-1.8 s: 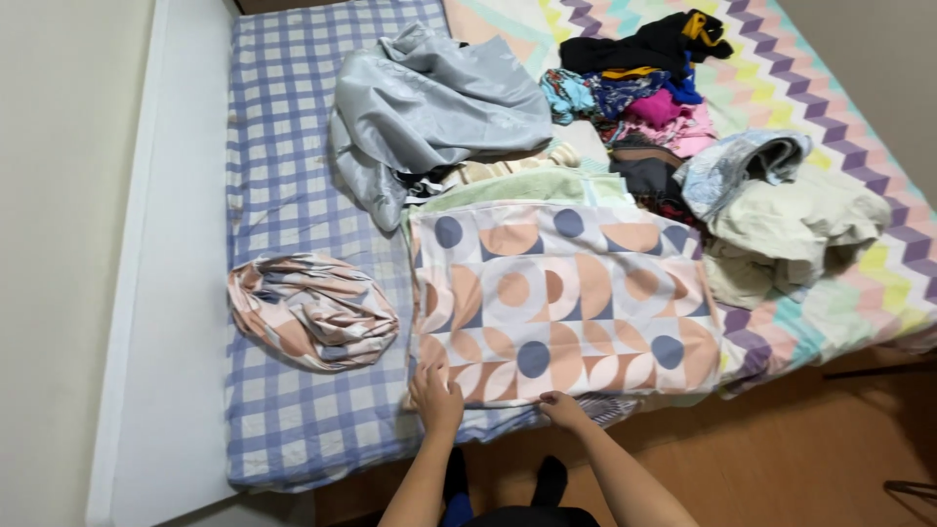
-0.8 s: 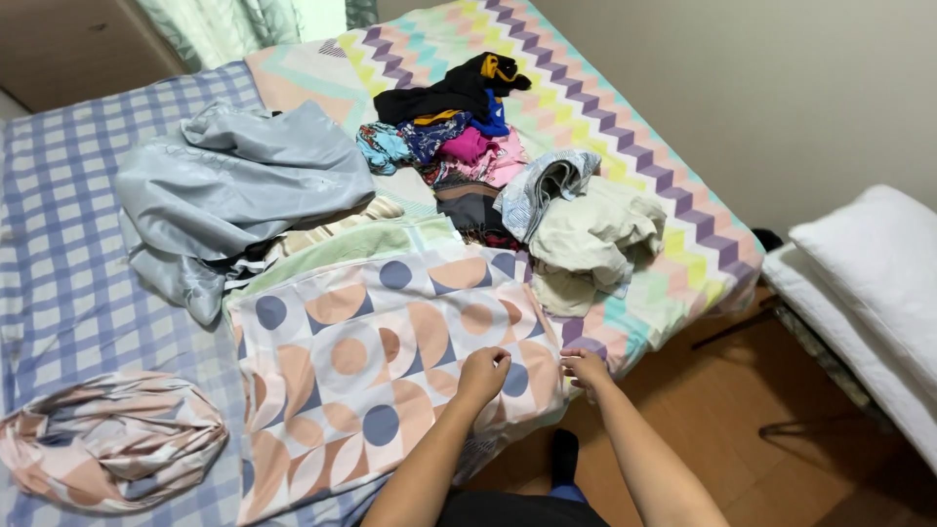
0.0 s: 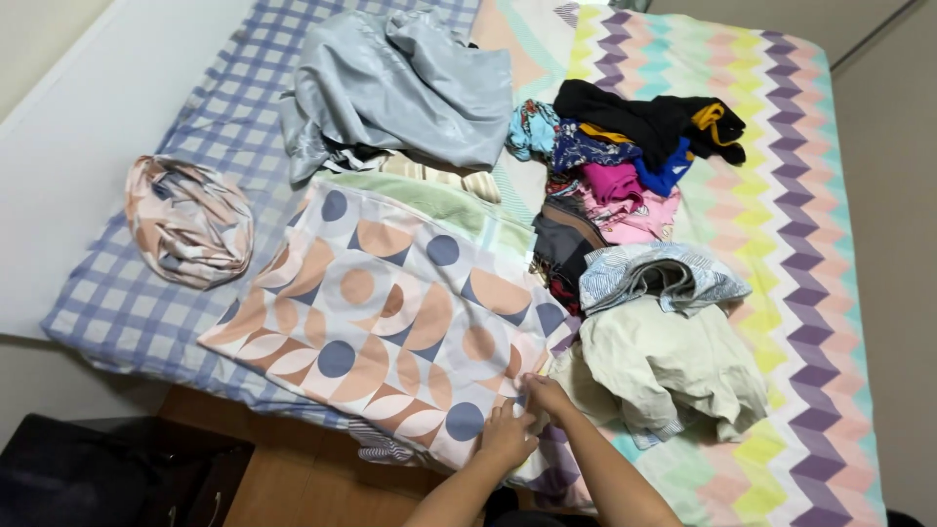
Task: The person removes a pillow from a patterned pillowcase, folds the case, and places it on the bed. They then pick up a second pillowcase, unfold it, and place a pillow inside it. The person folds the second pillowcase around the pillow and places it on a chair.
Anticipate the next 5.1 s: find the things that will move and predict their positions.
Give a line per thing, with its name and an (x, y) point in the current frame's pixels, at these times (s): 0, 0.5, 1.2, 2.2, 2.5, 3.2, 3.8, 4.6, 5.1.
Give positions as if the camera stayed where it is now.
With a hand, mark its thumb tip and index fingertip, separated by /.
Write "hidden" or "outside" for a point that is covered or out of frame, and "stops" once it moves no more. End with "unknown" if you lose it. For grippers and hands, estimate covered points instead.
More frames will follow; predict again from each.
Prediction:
peach and navy geometric patterned pillowcase: (395, 325) (387, 292) (287, 298) (297, 257) (302, 266) (330, 279) (255, 268) (182, 294) (223, 368)
left hand: (535, 441)/(536, 419) (443, 395)/(446, 382) (235, 336)/(238, 338) (204, 286)/(208, 292) (240, 292)/(244, 284) (335, 260)/(342, 257) (311, 221)/(309, 223) (24, 227)/(38, 217) (107, 266)/(119, 264)
right hand: (524, 377)/(522, 378) (527, 314)/(533, 297) (333, 224)/(342, 204) (263, 201)/(281, 182) (345, 268)/(355, 263) (431, 236)/(430, 243) (321, 251)/(329, 242) (333, 367)/(327, 345) (355, 393)/(347, 380)

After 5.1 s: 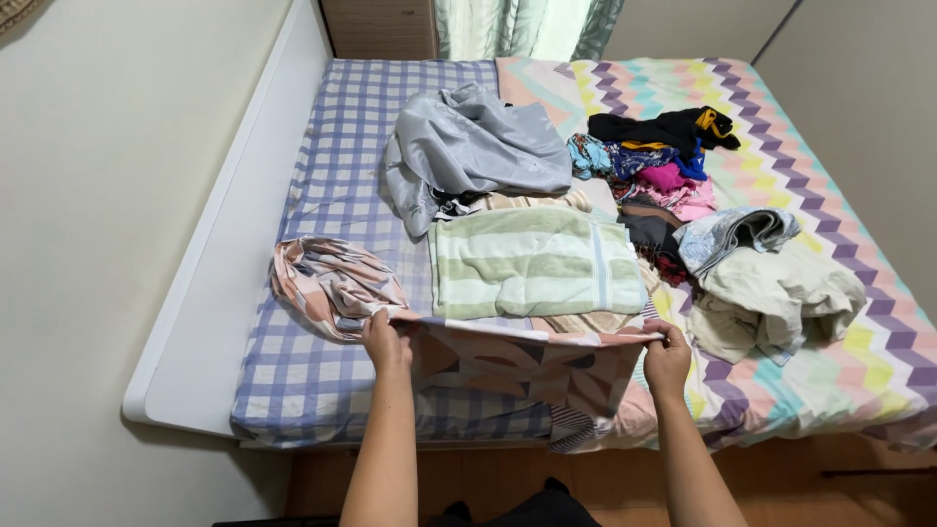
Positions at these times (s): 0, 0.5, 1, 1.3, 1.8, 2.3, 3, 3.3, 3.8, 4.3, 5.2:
peach and navy geometric patterned pillowcase: (527, 359) (582, 288) (581, 342) (604, 317) (598, 329) (571, 350) (495, 317) (470, 332) (477, 363) (463, 347) (468, 338)
left hand: (382, 308)/(386, 306) (424, 295)/(431, 279) (510, 340)/(509, 346) (615, 329)/(605, 333) (601, 338)/(599, 328) (539, 402)/(522, 376) (431, 346)/(434, 330) (446, 398)/(444, 387) (460, 419)/(456, 406) (409, 337)/(405, 330) (442, 349)/(420, 338)
right hand: (656, 337)/(647, 327) (729, 294)/(728, 286) (665, 341)/(657, 344) (629, 322)/(616, 304) (609, 308)/(603, 299) (609, 289)/(602, 286) (556, 290)/(550, 286) (543, 341)/(540, 338) (535, 364)/(536, 362) (499, 309)/(501, 307) (496, 335)/(493, 326)

